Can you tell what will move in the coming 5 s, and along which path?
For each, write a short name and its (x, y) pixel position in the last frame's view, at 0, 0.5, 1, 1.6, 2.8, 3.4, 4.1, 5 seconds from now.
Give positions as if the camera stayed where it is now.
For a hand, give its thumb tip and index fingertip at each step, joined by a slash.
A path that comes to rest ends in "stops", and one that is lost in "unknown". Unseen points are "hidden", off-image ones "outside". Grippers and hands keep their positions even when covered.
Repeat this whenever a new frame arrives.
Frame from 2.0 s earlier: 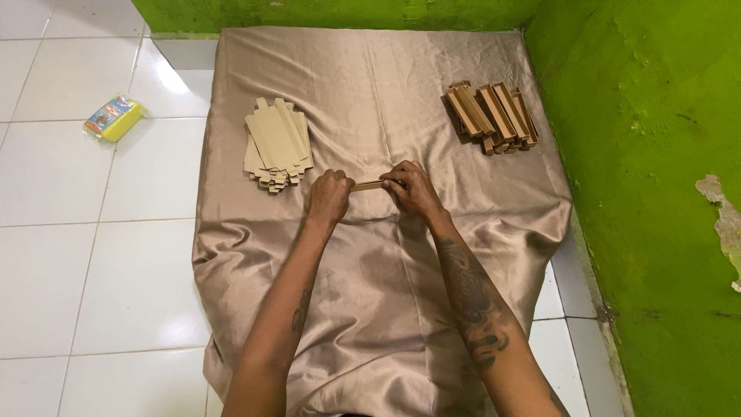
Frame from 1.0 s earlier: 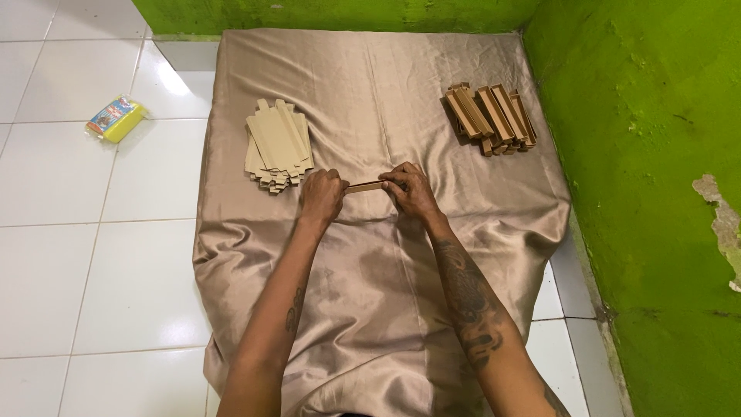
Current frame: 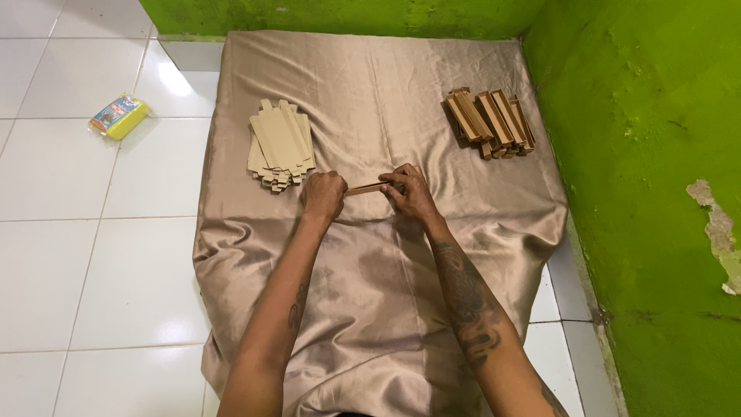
narrow brown cardboard tray: (365, 189) (365, 189) (367, 190) (370, 210) (373, 214) (379, 217) (373, 212) (372, 212)
left hand: (339, 191)/(342, 193) (339, 193)/(342, 194) (348, 208)/(348, 207) (367, 198)/(362, 176) (368, 193)/(364, 185) (364, 187)/(364, 184) (366, 192)/(365, 183) (368, 195)/(362, 172)
right hand: (382, 188)/(379, 178) (382, 188)/(380, 181) (388, 182)/(396, 168) (374, 187)/(372, 176) (374, 185)/(372, 180) (375, 181)/(371, 175) (373, 186)/(370, 175) (372, 182)/(375, 165)

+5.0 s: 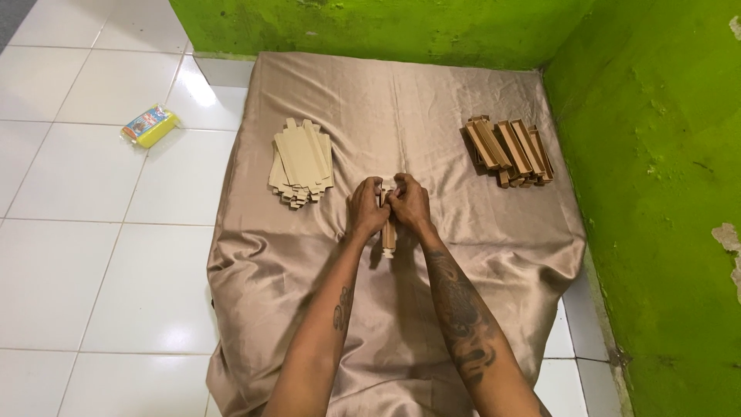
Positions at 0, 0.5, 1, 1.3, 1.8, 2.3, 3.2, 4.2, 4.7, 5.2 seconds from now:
narrow brown cardboard tray: (388, 222) (382, 222) (381, 214) (383, 214) (382, 207) (383, 221) (382, 212) (398, 223) stops
left hand: (385, 206)/(381, 183) (390, 198)/(386, 189) (388, 201)/(384, 191) (389, 200)/(384, 191) (382, 204)/(379, 186) (379, 202)/(379, 183) (374, 233)/(375, 220) (391, 209)/(393, 189) stops
right hand: (390, 194)/(394, 178) (391, 190)/(393, 187) (382, 190)/(383, 186) (386, 190)/(388, 192) (387, 186)/(383, 189) (386, 187)/(381, 180) (408, 210)/(399, 212) (401, 200)/(396, 190) stops

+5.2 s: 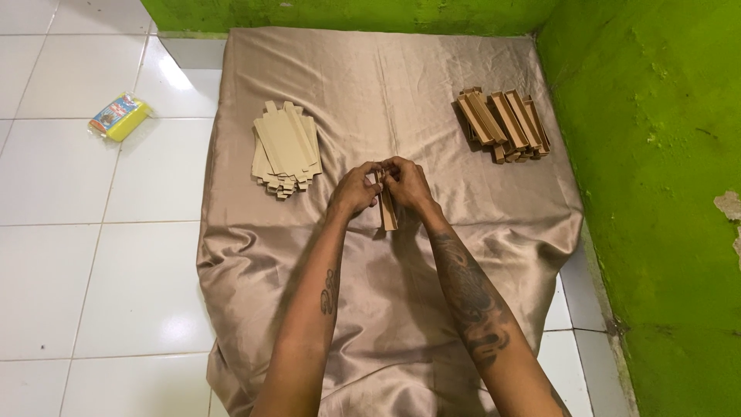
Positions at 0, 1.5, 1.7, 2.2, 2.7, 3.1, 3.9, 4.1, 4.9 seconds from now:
narrow brown cardboard tray: (387, 202) (384, 200) (384, 201) (389, 201) (377, 182) (384, 184) (378, 182) stops
left hand: (381, 189)/(381, 171) (378, 188)/(377, 170) (378, 188)/(378, 171) (377, 187)/(373, 166) (369, 176)/(367, 169) (364, 174)/(369, 181) (351, 189)/(353, 180) stops
right hand: (386, 177)/(380, 166) (379, 171)/(380, 173) (384, 176)/(382, 166) (380, 172)/(373, 169) (376, 183)/(368, 162) (391, 195)/(386, 176) (397, 193)/(397, 175) stops

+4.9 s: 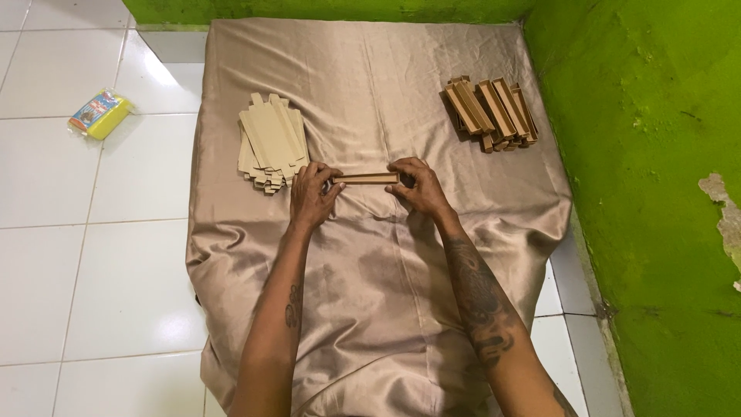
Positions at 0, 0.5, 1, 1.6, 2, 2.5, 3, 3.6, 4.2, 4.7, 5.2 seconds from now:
narrow brown cardboard tray: (366, 178) (401, 140) (525, 103) (497, 98) stops
beige die-cut cardboard blank: (272, 133) (272, 133) (272, 133) (272, 133) (281, 136) (295, 117) (361, 169) (363, 172) (369, 170) (370, 174) (364, 165)
left hand: (344, 186)/(340, 177) (348, 186)/(338, 169) (347, 187)/(338, 169) (350, 186)/(341, 167) (336, 193)/(340, 179) (334, 194)/(338, 179) (339, 187)/(330, 161) (342, 186)/(339, 180) (343, 184)/(338, 171) (345, 184)/(345, 176) (350, 180)/(353, 178)
right hand: (387, 191)/(387, 170) (415, 160)/(418, 149) (519, 125)/(534, 121) (389, 127)/(397, 112) (299, 150)/(319, 148) (317, 136)/(320, 133) (385, 160)/(386, 141) (383, 178)/(380, 176) (355, 197)/(349, 188) (402, 201)/(397, 189) (364, 185)/(364, 182)

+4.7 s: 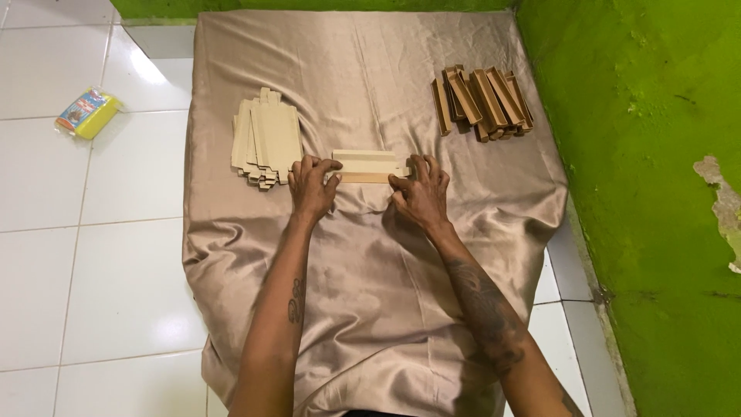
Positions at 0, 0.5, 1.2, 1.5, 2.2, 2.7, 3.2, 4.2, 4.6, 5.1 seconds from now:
beige die-cut cardboard blank: (364, 167) (358, 158) (351, 154) (351, 153) (352, 154) (358, 167) (353, 173) (355, 176) stops
left hand: (339, 178)/(338, 170) (344, 174)/(347, 171) (360, 192)/(356, 168) (357, 190)/(352, 171) (352, 187)/(325, 160) (339, 187)/(339, 177) (335, 183)/(340, 177) (347, 189)/(339, 176) (330, 189)/(327, 176) (338, 176)/(342, 177)
right hand: (397, 194)/(392, 181) (359, 179)/(358, 176) (377, 178)/(382, 169) (357, 181)/(354, 165) (375, 180)/(381, 175) (383, 175)/(379, 171) (371, 176)/(372, 172) (371, 181)/(372, 172) (372, 190)/(379, 175) (376, 189)/(373, 180)

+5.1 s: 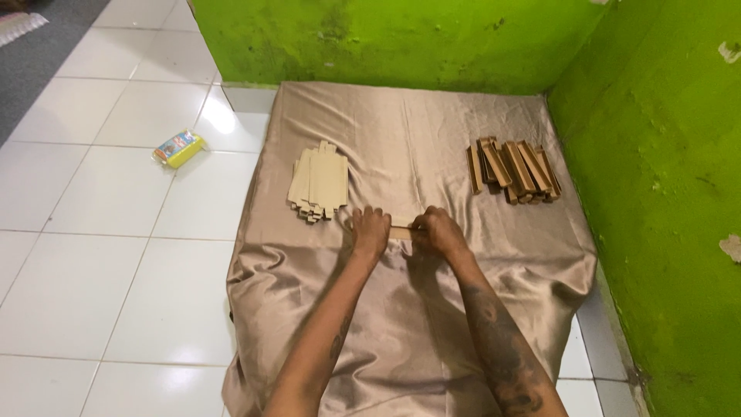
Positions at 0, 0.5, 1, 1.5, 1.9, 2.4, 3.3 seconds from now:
beige die-cut cardboard blank: (398, 228) (402, 212) (397, 218) (398, 215) (400, 219) stops
left hand: (382, 223)/(385, 224) (385, 214)/(387, 214) (383, 222)/(385, 225) (383, 220)/(386, 221) (385, 220)/(389, 221) (383, 227)/(387, 232) (407, 239)/(383, 227)
right hand: (415, 239)/(413, 230) (412, 222)/(411, 219) (412, 225)/(408, 225) (409, 228)/(413, 223) (412, 229)/(414, 227) (411, 236)/(414, 235) (422, 254)/(422, 238)

